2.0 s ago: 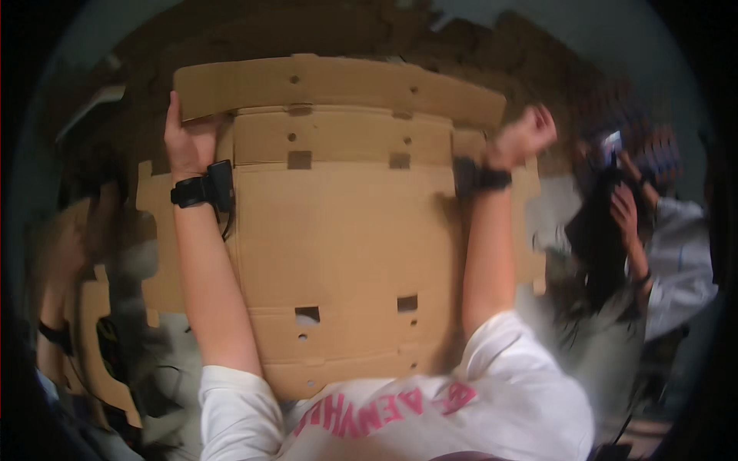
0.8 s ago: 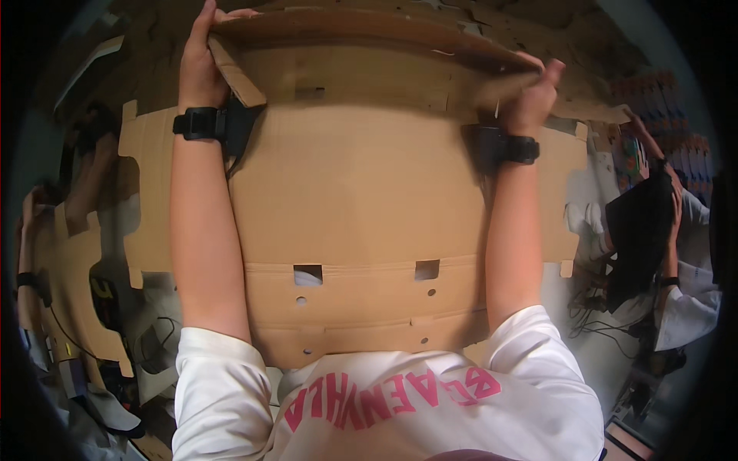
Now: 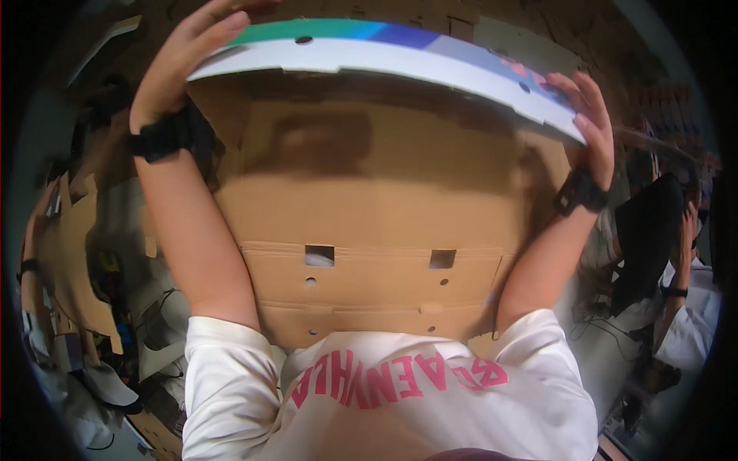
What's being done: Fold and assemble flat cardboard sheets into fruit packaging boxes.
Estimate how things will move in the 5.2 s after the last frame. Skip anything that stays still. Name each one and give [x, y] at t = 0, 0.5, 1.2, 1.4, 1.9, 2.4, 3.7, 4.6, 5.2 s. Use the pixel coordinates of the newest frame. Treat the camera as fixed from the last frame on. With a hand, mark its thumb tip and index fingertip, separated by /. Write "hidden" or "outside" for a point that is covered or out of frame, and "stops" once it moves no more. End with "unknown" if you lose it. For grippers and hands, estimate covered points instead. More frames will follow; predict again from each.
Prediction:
die-cut cardboard fruit box sheet: [375, 179] [404, 187] [412, 165] [413, 165] [375, 157] [368, 158] [387, 164] [387, 167] [400, 165]
left hand: [229, 10]/outside [199, 80]/[209, 66] [251, 16]/[269, 26] [231, 22]/[259, 32] [238, 27]/[254, 23] [228, 29]/[244, 25] [192, 145]/[163, 118] [117, 238]/[112, 220] [104, 251]/[106, 234]
right hand: [582, 122]/[570, 72] [579, 145]/[571, 105] [517, 120]/[525, 82] [512, 116]/[519, 86] [505, 108]/[512, 83] [504, 87]/[507, 76] [562, 177]/[574, 151] [525, 284]/[553, 234] [514, 230]/[529, 215]

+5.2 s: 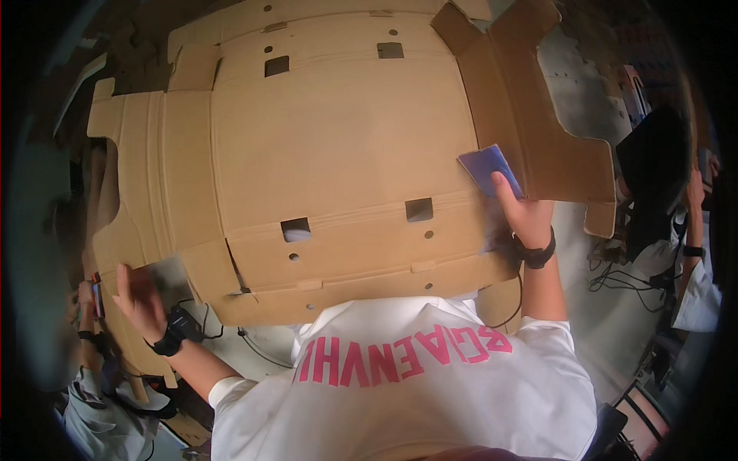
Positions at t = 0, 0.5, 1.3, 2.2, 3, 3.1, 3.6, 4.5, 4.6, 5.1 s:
die-cut cardboard fruit box sheet: [344, 136] [314, 147] [342, 150] [348, 139] [352, 150] [353, 150] [375, 131] [346, 137] [341, 133] [360, 133]
left hand: [119, 269]/[120, 255] [206, 240]/[196, 228] [212, 231]/[211, 182] [223, 118]/[229, 68] [225, 117]/[218, 73] [229, 117]/[217, 79] [253, 251]/[207, 157] [189, 239]/[188, 221] [189, 241]/[188, 223] [195, 233]/[203, 228]
right hand: [494, 179]/[508, 159] [494, 177]/[509, 158] [507, 193]/[500, 139] [460, 92]/[461, 36] [453, 58]/[444, 40] [451, 59]/[442, 42] [488, 232]/[498, 124] [589, 207]/[577, 229] [552, 259]/[549, 273] [446, 304]/[451, 273]

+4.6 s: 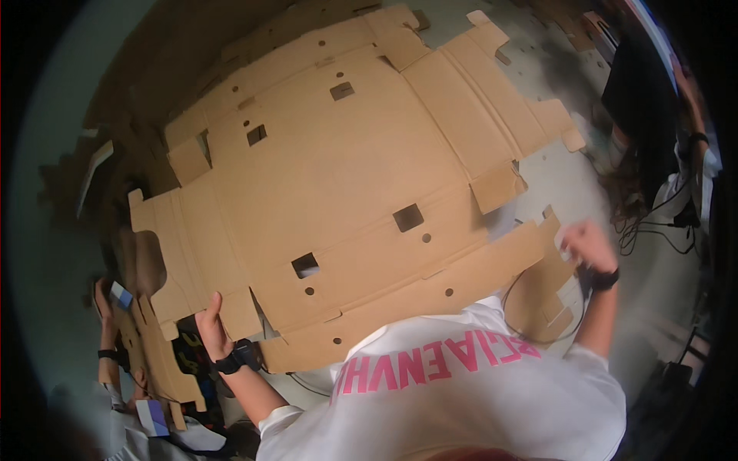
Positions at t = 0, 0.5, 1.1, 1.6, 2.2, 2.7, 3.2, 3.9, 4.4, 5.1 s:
die-cut cardboard fruit box sheet: [325, 171] [326, 166] [325, 145] [380, 109] [301, 216] stops
die-cut cardboard fruit box sheet: hidden hidden hidden [251, 151] [251, 151] [251, 151] [251, 151] [251, 151] [239, 162] [239, 168]
left hand: [214, 295]/[210, 279] [217, 287]/[224, 282] [234, 267]/[240, 257] [284, 140]/[309, 138] [240, 238]/[250, 230] [260, 247]/[270, 240] [239, 234]/[252, 226] [201, 221]/[201, 209] [224, 230]/[218, 221] [241, 236]/[236, 223]
right hand: [558, 235]/[560, 249] [457, 306]/[457, 275] [454, 242]/[454, 212] [565, 100]/[554, 86] [478, 93]/[472, 97] [400, 120]/[412, 115] [305, 49]/[315, 37] [354, 173]/[363, 142] [333, 142]/[343, 118] [318, 168]/[324, 151]

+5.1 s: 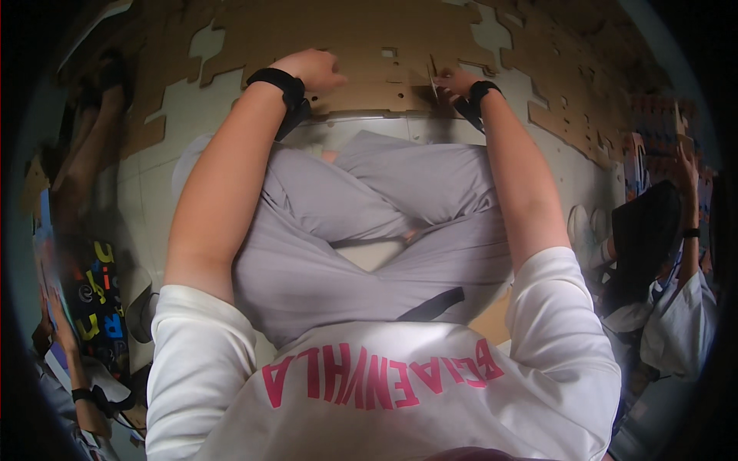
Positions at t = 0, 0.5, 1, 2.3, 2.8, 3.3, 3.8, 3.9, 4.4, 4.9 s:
die-cut cardboard fruit box sheet: [360, 32] [355, 32] [345, 19] [354, 35] [353, 34] [347, 8] [344, 17] [347, 22] [358, 39] [365, 44]
left hand: [342, 81]/[330, 71] [352, 106]/[333, 113] [290, 72]/[268, 71] [300, 100]/[307, 75] [291, 88]/[309, 66] [292, 76]/[304, 68] [301, 48]/[305, 43] [309, 65]/[318, 54] [293, 92]/[296, 79] [314, 55]/[286, 23]
right hand: [431, 83]/[433, 76] [448, 56]/[443, 66] [460, 41]/[453, 56] [428, 83]/[428, 69] [428, 81]/[428, 65] [436, 43]/[441, 38] [435, 83]/[439, 76] [446, 88]/[446, 81] [445, 90]/[448, 74] [446, 71]/[460, 55]

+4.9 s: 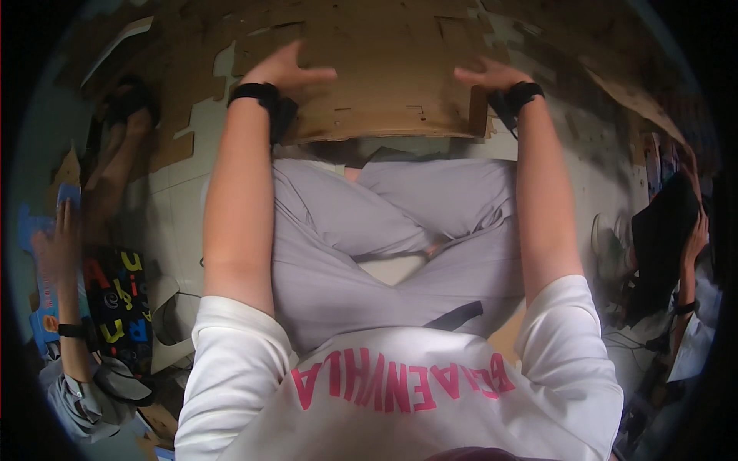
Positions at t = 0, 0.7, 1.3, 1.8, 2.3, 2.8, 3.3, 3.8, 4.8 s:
die-cut cardboard fruit box sheet: [378, 63] [371, 59] [373, 53] [378, 43] [386, 40] [382, 37] [380, 39] [380, 41] [382, 33]
left hand: [328, 76]/[301, 46] [234, 104]/[223, 103] [233, 112]/[224, 107] [222, 90]/[227, 91] [258, 31]/[258, 31] [303, 23]/[286, 23] [317, 66]/[313, 44] [315, 58]/[310, 40] [271, 48]/[271, 50]
right hand: [458, 85]/[472, 67] [516, 96]/[518, 100] [517, 92]/[517, 95] [533, 63]/[523, 64] [512, 38]/[513, 40] [474, 35]/[482, 27] [442, 72]/[443, 44] [446, 64]/[449, 42] [488, 58]/[485, 70]

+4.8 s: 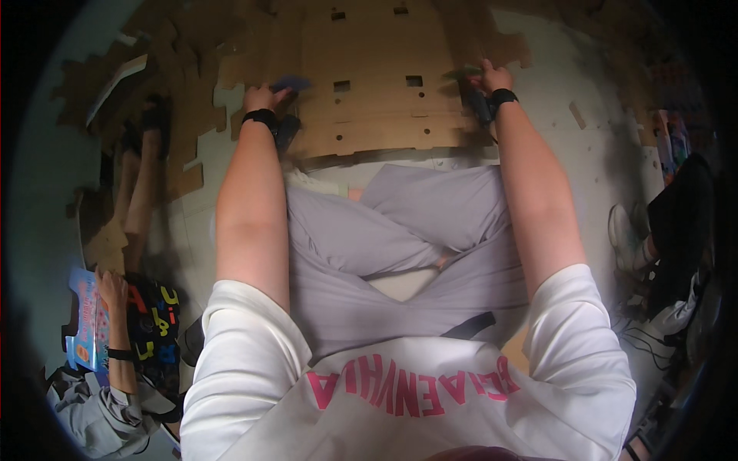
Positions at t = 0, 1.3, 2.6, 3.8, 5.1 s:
die-cut cardboard fruit box sheet: [374, 46] [355, 208] [362, 216] [342, 258] [359, 268]
left hand: [269, 76]/[270, 77] [195, 286]/[211, 280] [210, 59]/[186, 53] [168, 209]/[162, 193] [223, 227]/[179, 180]
right hand: [483, 55]/[483, 68] [572, 251]/[554, 252] [560, 312]/[568, 290] [552, 136]/[553, 105] [485, 179]/[512, 113]

